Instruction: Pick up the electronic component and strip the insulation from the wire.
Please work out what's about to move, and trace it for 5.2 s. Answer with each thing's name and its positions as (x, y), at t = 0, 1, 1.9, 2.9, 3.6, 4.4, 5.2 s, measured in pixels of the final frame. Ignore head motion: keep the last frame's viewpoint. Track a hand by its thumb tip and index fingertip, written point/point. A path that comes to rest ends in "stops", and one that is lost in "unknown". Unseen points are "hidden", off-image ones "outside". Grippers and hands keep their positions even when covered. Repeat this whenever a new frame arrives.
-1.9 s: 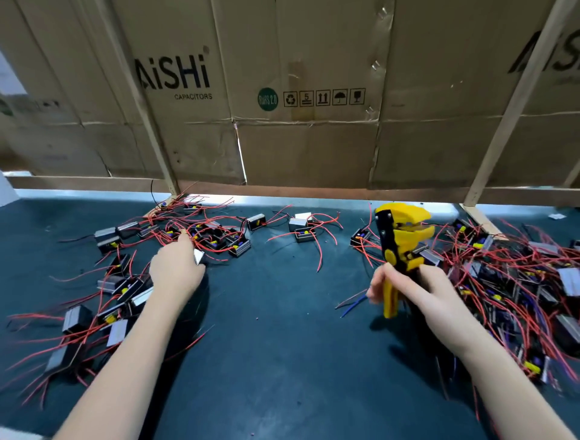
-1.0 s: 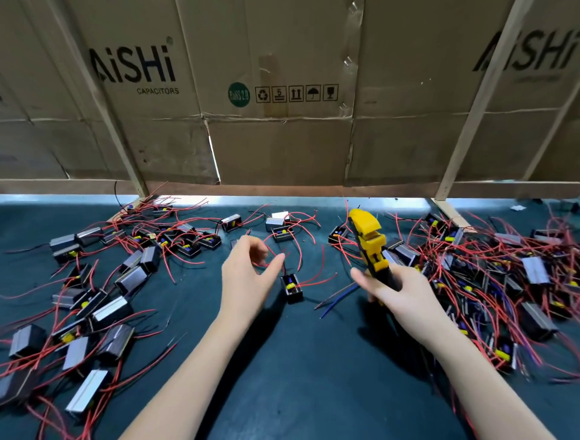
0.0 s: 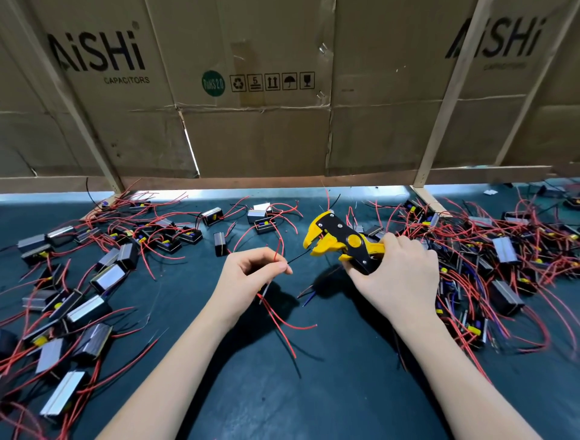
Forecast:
yellow and black wire stripper: (346, 241) (346, 243) (336, 251) (360, 234) (327, 265) (312, 285) (412, 214)
black component with red wires: hidden (259, 297) (266, 309) (295, 308) (324, 316) stops
left hand: (283, 265)/(286, 274) (283, 256)/(291, 285) (296, 275)/(274, 302) (302, 284)/(297, 281) (150, 259)/(132, 236) (188, 244)/(206, 246) (235, 251)/(222, 265)
right hand: (345, 262)/(383, 254) (347, 261)/(385, 254) (338, 274)/(368, 262) (357, 252)/(390, 248) (330, 286)/(345, 264) (316, 301)/(338, 281) (389, 221)/(398, 235)

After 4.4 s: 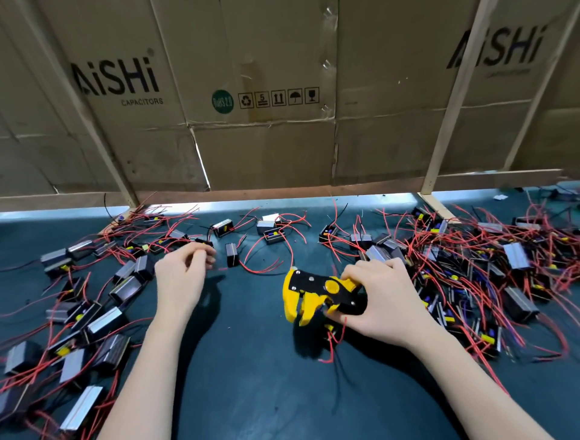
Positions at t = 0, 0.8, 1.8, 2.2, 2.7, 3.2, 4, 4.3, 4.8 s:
yellow and black wire stripper: (322, 294) (419, 222) (355, 253) (362, 248) (360, 242) (366, 243) (357, 252) (347, 266) (338, 269)
black component with red wires: hidden (234, 303) (251, 322) (251, 322) (243, 296) (231, 253) (282, 310) (283, 313) (282, 315)
black component with red wires: hidden hidden (275, 295) (284, 308) (247, 269) stops
left hand: (201, 255)/(218, 257) (245, 262)/(234, 275) (262, 273)/(256, 283) (282, 288)/(278, 292) (241, 270)/(237, 277) (230, 235)/(236, 238) (301, 287)/(302, 297) stops
right hand: (326, 310)/(347, 290) (396, 230)/(405, 243) (339, 275)/(334, 284) (340, 269)/(360, 289) (349, 258)/(364, 267) (346, 252)/(348, 282) (363, 271)/(384, 259) (364, 285)/(381, 274) (352, 289)/(371, 282)

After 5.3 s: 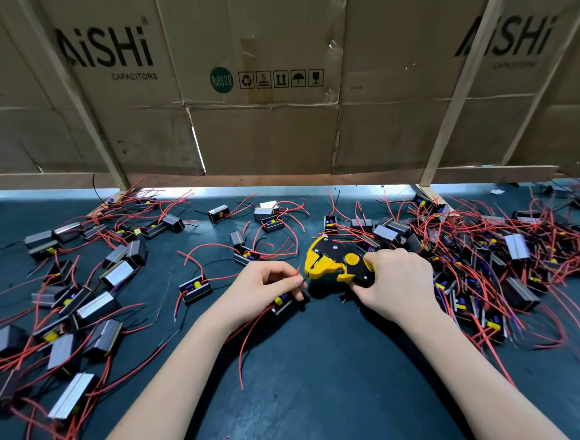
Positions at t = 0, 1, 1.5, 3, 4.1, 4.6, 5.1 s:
yellow and black wire stripper: (341, 261) (322, 247) (344, 246) (334, 249) (360, 231) (373, 222) (355, 232)
black component with red wires: (282, 302) (269, 293) (277, 302) (279, 304) (288, 310) (381, 303) (381, 303)
black component with red wires: (246, 257) (246, 257) (246, 257) (246, 257) (246, 257) (246, 257) (256, 264)
left hand: (301, 279)/(305, 289) (281, 247)/(277, 271) (294, 277)/(293, 283) (294, 274)/(304, 285) (299, 289)/(300, 276) (242, 241)/(241, 226) (259, 265)/(272, 250)
right hand: (343, 273)/(366, 269) (349, 280)/(369, 237) (357, 265)/(391, 245) (346, 263)/(381, 238) (368, 251)/(404, 228) (376, 242)/(416, 221) (367, 251)/(397, 227)

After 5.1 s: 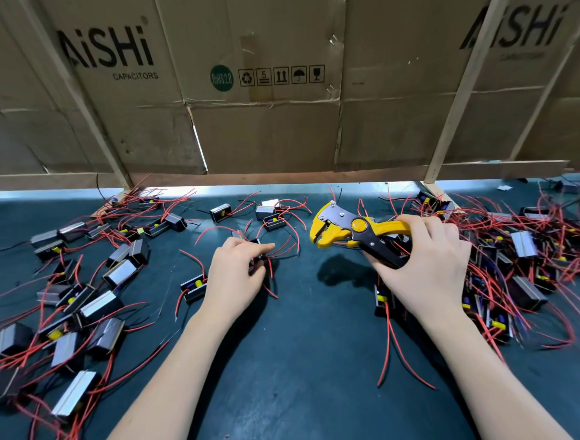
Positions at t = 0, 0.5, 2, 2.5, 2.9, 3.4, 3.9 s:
yellow and black wire stripper: (357, 230) (355, 231) (345, 235) (358, 233) (355, 233) (348, 236) (346, 238)
black component with red wires: (256, 263) (275, 277) (278, 293) (289, 292) (284, 292) (278, 291) (277, 291)
left hand: (260, 264)/(273, 249) (279, 256)/(275, 252) (292, 274)/(293, 289) (302, 284)/(305, 284) (295, 267)/(293, 273) (297, 262)/(296, 274) (290, 258)/(292, 273)

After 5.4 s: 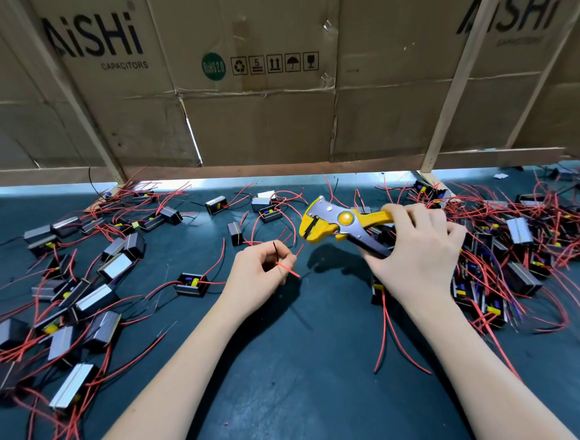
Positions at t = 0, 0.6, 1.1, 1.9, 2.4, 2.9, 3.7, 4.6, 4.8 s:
yellow and black wire stripper: (344, 223) (371, 210) (367, 214) (347, 224) (343, 226) (343, 229) (340, 228) (338, 229) (343, 224)
black component with red wires: (275, 275) (357, 292) stops
black component with red wires: (191, 285) (232, 283) (268, 281) (284, 280) (287, 278) (290, 284) (287, 281) stops
left hand: (297, 260)/(295, 265) (227, 254)/(215, 257) (267, 251)/(236, 268) (291, 250)/(299, 257) (290, 250)/(299, 258) (299, 255)/(301, 262) (292, 253)/(296, 261) (294, 257)/(296, 264) (297, 259)/(297, 266)
right hand: (367, 241)/(392, 216) (379, 234)/(410, 207) (375, 237)/(406, 211) (359, 250)/(387, 219) (354, 251)/(382, 223) (354, 251)/(383, 223) (362, 256)/(381, 220) (361, 247)/(384, 236) (359, 242)/(391, 218)

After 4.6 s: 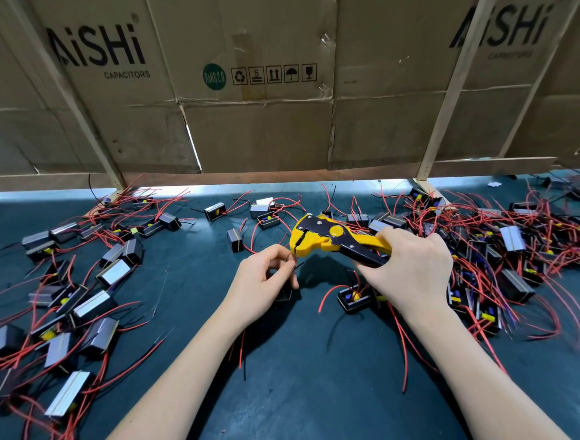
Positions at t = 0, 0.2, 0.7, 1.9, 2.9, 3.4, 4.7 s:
yellow and black wire stripper: (335, 236) (341, 231) (336, 236) (371, 212) (370, 217) (369, 217) (355, 228)
black component with red wires: (282, 289) (281, 290) (281, 287) (348, 288) (348, 252) stops
black and silver component with red wires: (114, 273) (114, 273) (114, 273) (114, 273) (182, 248) (218, 235) (262, 276)
left hand: (292, 264)/(294, 271) (295, 266)/(295, 273) (288, 256)/(289, 264) (328, 313)/(333, 277) (140, 280)/(126, 264) (242, 245)/(229, 223) (270, 277)/(270, 250)
right hand: (358, 254)/(381, 243) (356, 249)/(387, 226) (351, 260)/(379, 230) (378, 236)/(413, 212) (377, 242)/(409, 214) (377, 241)/(408, 215) (368, 252)/(392, 222)

